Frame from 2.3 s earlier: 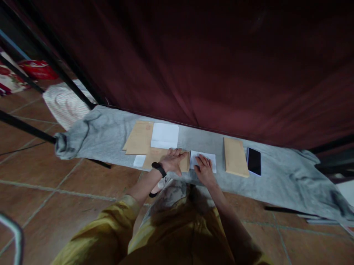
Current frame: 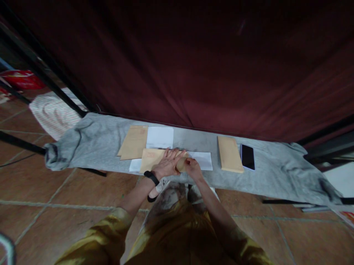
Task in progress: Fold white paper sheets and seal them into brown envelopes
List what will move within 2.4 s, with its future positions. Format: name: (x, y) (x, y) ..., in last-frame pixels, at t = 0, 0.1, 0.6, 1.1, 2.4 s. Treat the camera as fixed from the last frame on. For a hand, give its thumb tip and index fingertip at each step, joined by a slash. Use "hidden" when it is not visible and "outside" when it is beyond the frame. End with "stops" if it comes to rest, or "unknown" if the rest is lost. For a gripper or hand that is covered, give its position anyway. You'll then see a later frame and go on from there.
brown envelope: (164, 160) (164, 161) (165, 160) (166, 161) (177, 165)
left hand: (179, 174)/(184, 152) (179, 174)/(183, 151) (180, 174)/(184, 152) (181, 180)/(189, 158) (184, 177)/(198, 162)
right hand: (186, 162)/(183, 163) (187, 163)/(185, 162) (188, 159)/(186, 159) (189, 166)/(187, 164) (198, 171)/(196, 165)

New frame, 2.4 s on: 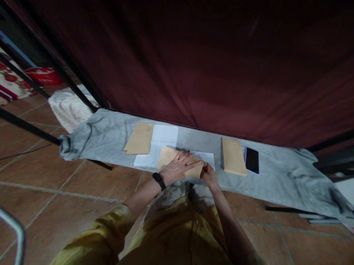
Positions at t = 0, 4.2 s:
brown envelope: (180, 163) (209, 205)
left hand: (186, 175)/(201, 161) (196, 204)/(219, 200)

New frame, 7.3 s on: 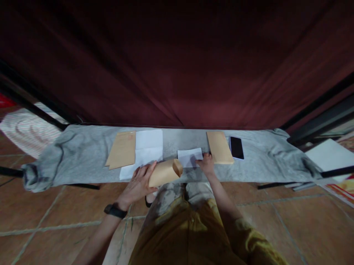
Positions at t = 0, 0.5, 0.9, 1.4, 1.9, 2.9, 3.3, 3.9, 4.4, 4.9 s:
brown envelope: (160, 174) (160, 173) (160, 172) (161, 172) (166, 171) (172, 169) (172, 168) (172, 168) stops
folded white paper sheet: (190, 158) (199, 160) (197, 169) (197, 172) (200, 172) (200, 170) (200, 171) (199, 171) (200, 172) (200, 165)
left hand: (155, 186)/(156, 163) (155, 185)/(157, 161) (157, 183)/(161, 160) (158, 182)/(165, 161) (163, 181)/(171, 161) (177, 186)/(183, 160) (180, 183)/(187, 159) (181, 180)/(189, 159) stops
right hand: (198, 162)/(201, 157) (207, 165)/(207, 163) (206, 169)/(205, 167) (204, 172)/(203, 172) (205, 171)/(204, 171) (205, 171)/(205, 172) (206, 172)/(205, 174) (206, 172)/(204, 173) (204, 172)/(204, 176) (198, 169)/(194, 171)

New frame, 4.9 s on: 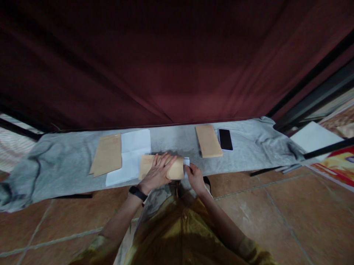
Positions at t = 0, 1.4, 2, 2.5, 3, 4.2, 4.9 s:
brown envelope: (162, 167) (174, 154) (175, 148) (172, 150) stops
left hand: (171, 178)/(175, 157) (175, 173)/(172, 153) (182, 167)/(173, 159) (170, 169)/(167, 157) (165, 170)/(164, 158) (170, 170)/(171, 164) (168, 173)/(173, 164)
right hand: (187, 166)/(183, 168) (189, 160)/(187, 161) (186, 161)/(185, 161) (190, 166)/(190, 163) (180, 167)/(176, 159) (179, 167)/(175, 163) (175, 163)/(171, 157)

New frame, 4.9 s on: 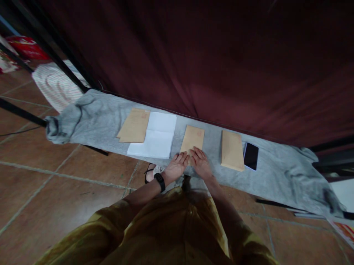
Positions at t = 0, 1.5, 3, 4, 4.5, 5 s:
left hand: (183, 165)/(190, 158) (185, 163)/(189, 156) (182, 162)/(187, 158) (187, 174)/(191, 164) (187, 175)/(190, 163) (183, 173)/(190, 163)
right hand: (192, 158)/(190, 151) (190, 152)/(188, 144) (197, 164)/(196, 164) (197, 162)/(197, 162) (197, 164)/(195, 160) (186, 172)/(186, 160)

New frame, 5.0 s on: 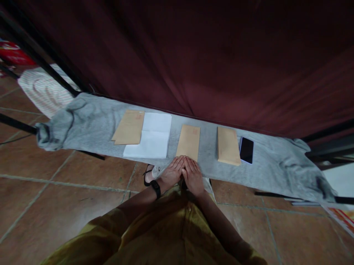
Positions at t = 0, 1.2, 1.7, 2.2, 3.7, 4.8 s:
left hand: (180, 172)/(187, 161) (183, 173)/(185, 160) (180, 171)/(185, 160) (182, 171)/(182, 160) (189, 150)/(188, 152) (184, 160)/(187, 152)
right hand: (183, 170)/(183, 158) (194, 170)/(194, 161) (185, 169)/(185, 159) (192, 170)/(192, 160) (198, 159)/(194, 150) (198, 166)/(194, 162)

